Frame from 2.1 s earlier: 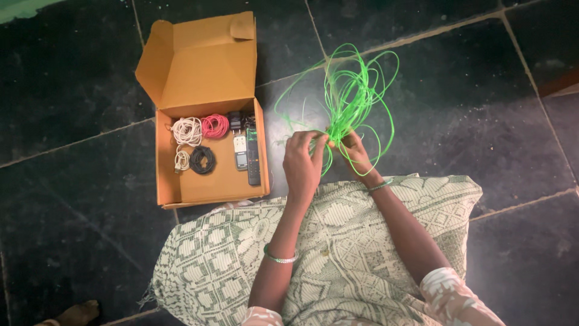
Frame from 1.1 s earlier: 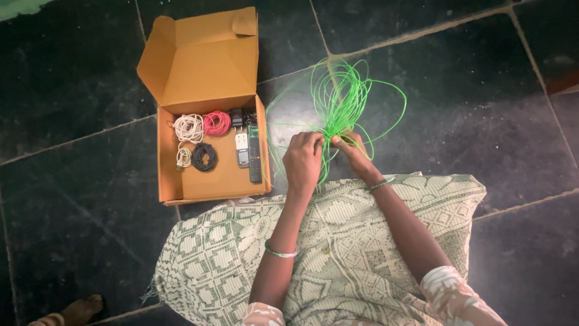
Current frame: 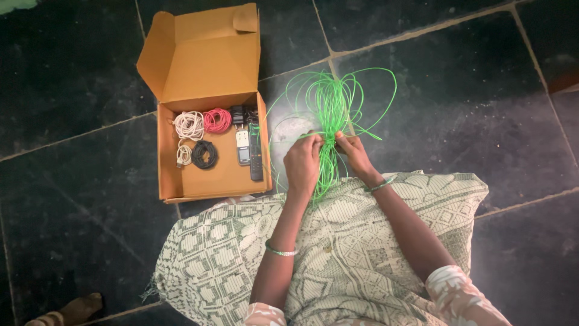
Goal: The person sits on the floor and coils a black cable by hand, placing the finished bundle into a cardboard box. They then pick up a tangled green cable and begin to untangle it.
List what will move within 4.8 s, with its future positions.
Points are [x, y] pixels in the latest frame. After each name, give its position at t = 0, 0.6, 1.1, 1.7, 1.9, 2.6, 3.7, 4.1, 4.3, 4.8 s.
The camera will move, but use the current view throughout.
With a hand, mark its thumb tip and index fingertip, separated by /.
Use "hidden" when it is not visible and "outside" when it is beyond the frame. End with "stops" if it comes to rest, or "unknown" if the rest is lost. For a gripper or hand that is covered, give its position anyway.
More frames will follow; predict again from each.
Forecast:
tangled green cable: [330, 122] [325, 122] [339, 108] [363, 103] [361, 105] [365, 109] [359, 115] [358, 114] stops
left hand: [319, 139]/[318, 136] [317, 140]/[315, 136] [343, 149]/[331, 126] [313, 162]/[312, 149] [300, 160]/[299, 146] [296, 153]/[286, 143] [296, 147]/[299, 141] [312, 153]/[313, 142] [317, 155]/[313, 141] [323, 161]/[313, 146]
right hand: [338, 132]/[338, 151] [333, 139]/[322, 139] [334, 135]/[329, 128] [358, 119]/[350, 113] [359, 120]/[349, 114] [361, 120]/[355, 120] [352, 127]/[349, 126] [351, 125]/[350, 124] [346, 127]/[347, 125] [340, 130]/[348, 128]

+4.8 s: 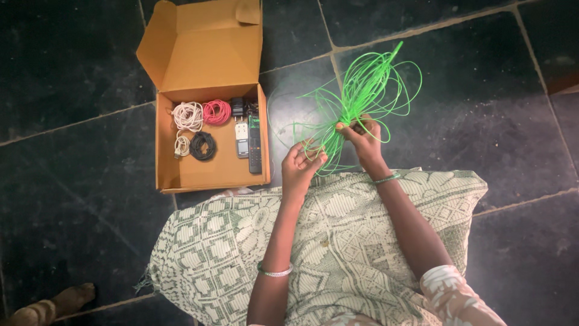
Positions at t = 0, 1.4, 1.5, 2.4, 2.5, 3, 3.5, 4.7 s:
tangled green cable: [355, 109] [327, 114] [328, 114] [331, 114] [328, 115] [326, 117] [324, 120] [281, 131]
left hand: [321, 156]/[313, 141] [309, 152]/[304, 161] [309, 154]/[311, 156] [332, 146]/[312, 134] [330, 147]/[312, 136] [322, 149]/[311, 138] [316, 151]/[309, 138] [291, 148]/[291, 143]
right hand: [339, 127]/[347, 125] [334, 138]/[334, 138] [332, 138]/[337, 144] [331, 149]/[330, 136] [330, 151]/[329, 138] [326, 151]/[326, 142] [328, 153]/[327, 142] [346, 135]/[341, 132]

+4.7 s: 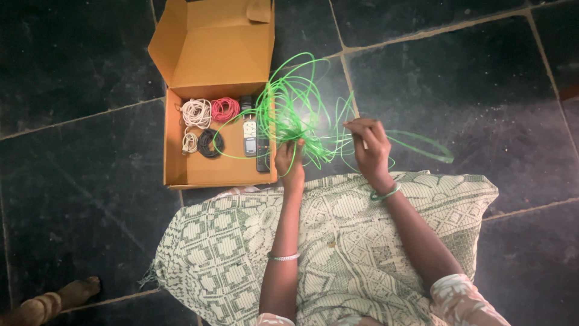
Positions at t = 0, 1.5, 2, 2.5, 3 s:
tangled green cable: [289, 125] [285, 140] [288, 144] [274, 142] [279, 136]
left hand: [299, 143]/[299, 138] [289, 152]/[287, 137] [301, 151]/[298, 137] [279, 145]/[278, 146] [286, 141]/[278, 149]
right hand: [354, 131]/[350, 127] [339, 161]/[335, 156] [341, 144]/[345, 143] [349, 157]/[351, 144] [488, 157]/[460, 175]

